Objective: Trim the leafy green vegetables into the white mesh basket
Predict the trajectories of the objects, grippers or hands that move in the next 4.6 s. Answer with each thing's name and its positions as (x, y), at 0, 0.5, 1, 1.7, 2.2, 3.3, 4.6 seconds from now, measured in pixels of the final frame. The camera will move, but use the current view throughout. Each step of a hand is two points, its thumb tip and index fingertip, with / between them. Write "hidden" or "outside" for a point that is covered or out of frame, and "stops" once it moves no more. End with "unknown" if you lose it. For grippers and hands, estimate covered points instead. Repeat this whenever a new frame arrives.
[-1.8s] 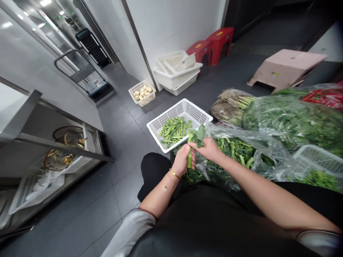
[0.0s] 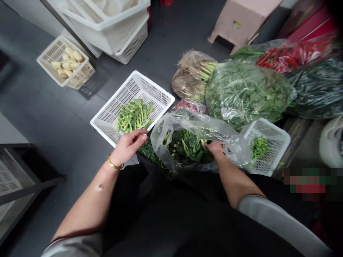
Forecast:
small bunch of leafy green stalks: hidden (206, 147) (150, 182) (121, 193) (114, 200) (100, 193) (140, 183)
left hand: (148, 139)/(149, 133) (147, 144)/(147, 139) (151, 185)/(164, 188) (131, 199)/(133, 187) (129, 205)/(129, 195) (113, 198)/(109, 190) (151, 194)/(149, 182)

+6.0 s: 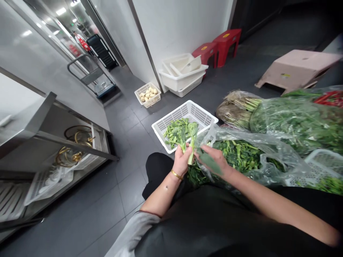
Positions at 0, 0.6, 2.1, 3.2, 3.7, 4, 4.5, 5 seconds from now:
small bunch of leafy green stalks: (186, 141) (188, 144) (188, 145) (194, 145) (184, 128) (194, 139) (183, 142) (188, 150)
left hand: (191, 147)/(187, 145) (186, 149)/(186, 149) (186, 145)/(187, 148) (192, 143)/(193, 149) (184, 127)/(188, 134) (190, 139)/(190, 146) (182, 142)/(185, 148) (187, 146)/(190, 152)
right hand: (195, 150)/(201, 157) (196, 140)/(199, 150) (196, 151)/(202, 156) (202, 147)/(205, 153) unknown

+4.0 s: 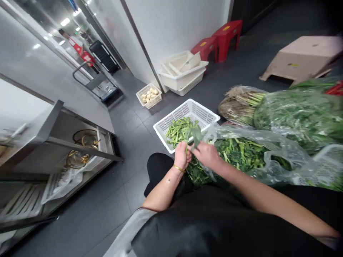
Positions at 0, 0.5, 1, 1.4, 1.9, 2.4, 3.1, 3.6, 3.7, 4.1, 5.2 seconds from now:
clear plastic bag of leafy greens: (249, 157) (249, 157) (249, 157) (249, 157) (249, 157) (249, 157) (244, 149) (243, 145) (243, 145) (244, 144) (241, 147)
small bunch of leafy green stalks: (190, 140) (181, 143) (185, 152) (188, 158) (187, 155) hidden hidden hidden hidden hidden hidden
left hand: (187, 140)/(188, 147) (179, 143)/(183, 149) (183, 147)/(187, 153) (182, 145)/(184, 151) (187, 147)/(188, 154) (187, 123)/(185, 119) (196, 150)/(194, 153) (196, 150)/(194, 152) (196, 149)/(193, 151) (197, 148)/(195, 151) (198, 149)/(198, 151)
right hand: (186, 151)/(190, 154) (188, 153)/(192, 157) (184, 147)/(193, 151) (186, 154)/(191, 157) (186, 151)/(191, 156) (231, 157)/(235, 162) (229, 179)/(232, 180) (219, 159)/(220, 153) (228, 161)/(227, 156) (215, 160)/(223, 152) unknown

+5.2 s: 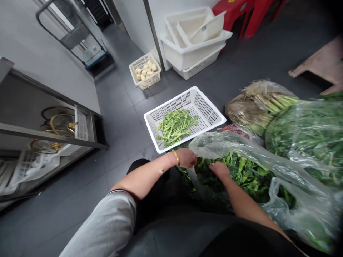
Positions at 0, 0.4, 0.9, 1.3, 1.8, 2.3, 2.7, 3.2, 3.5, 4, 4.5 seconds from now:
clear plastic bag of leafy greens: (247, 178) (236, 178) (252, 213) stops
large bunch of leafy green stalks: hidden (232, 170) (278, 210) (179, 171) (158, 167) (164, 174) (162, 169) (178, 172) (172, 170) (153, 161) (137, 155)
left hand: (191, 166)/(190, 168) (194, 163)/(195, 161) (259, 247)/outside (197, 215)/(197, 193) (180, 192)/(180, 180) (179, 212)/(185, 188) (179, 198)/(178, 182) (184, 197)/(187, 183) (188, 207)/(186, 186) (166, 189)/(169, 175) (157, 175)/(156, 166)

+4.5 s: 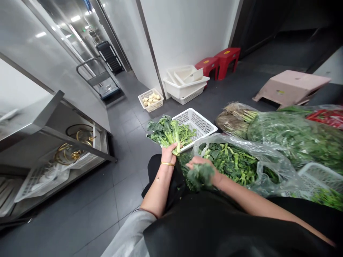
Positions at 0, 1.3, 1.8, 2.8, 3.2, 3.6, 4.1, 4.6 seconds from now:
large bunch of leafy green stalks: (167, 134) (176, 136) (177, 138) (188, 140) (185, 139) (177, 136) (166, 122) (186, 135)
left hand: (180, 144)/(178, 142) (185, 147)/(184, 145) (185, 148)/(186, 147) (198, 156)/(192, 147) (198, 156)/(193, 149) (188, 149)/(185, 147) (176, 130)/(173, 130) (195, 144)/(191, 144)
right hand: (190, 166)/(192, 169) (191, 162)/(192, 162) (189, 156)/(196, 161) (194, 145)/(201, 148) (199, 140)/(204, 147) (189, 174)/(196, 174) (198, 158)/(199, 161) (197, 151)/(201, 159)

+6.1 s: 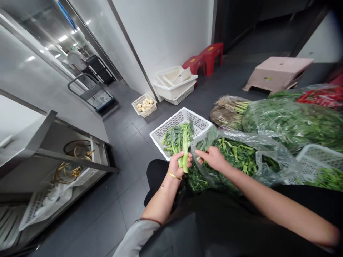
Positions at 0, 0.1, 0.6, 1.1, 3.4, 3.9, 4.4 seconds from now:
large bunch of leafy green stalks: (181, 143) (190, 142) (179, 140) (166, 141) (154, 126) (186, 142) (169, 142)
left hand: (186, 150)/(189, 153) (192, 154)/(194, 155) (181, 150)/(183, 152) (173, 149)/(176, 152) (165, 131)/(164, 131) (192, 153)/(194, 155) (182, 145)/(180, 149)
right hand: (193, 154)/(195, 159) (191, 146)/(194, 150) (189, 151)/(192, 156) (190, 165)/(191, 165) unknown

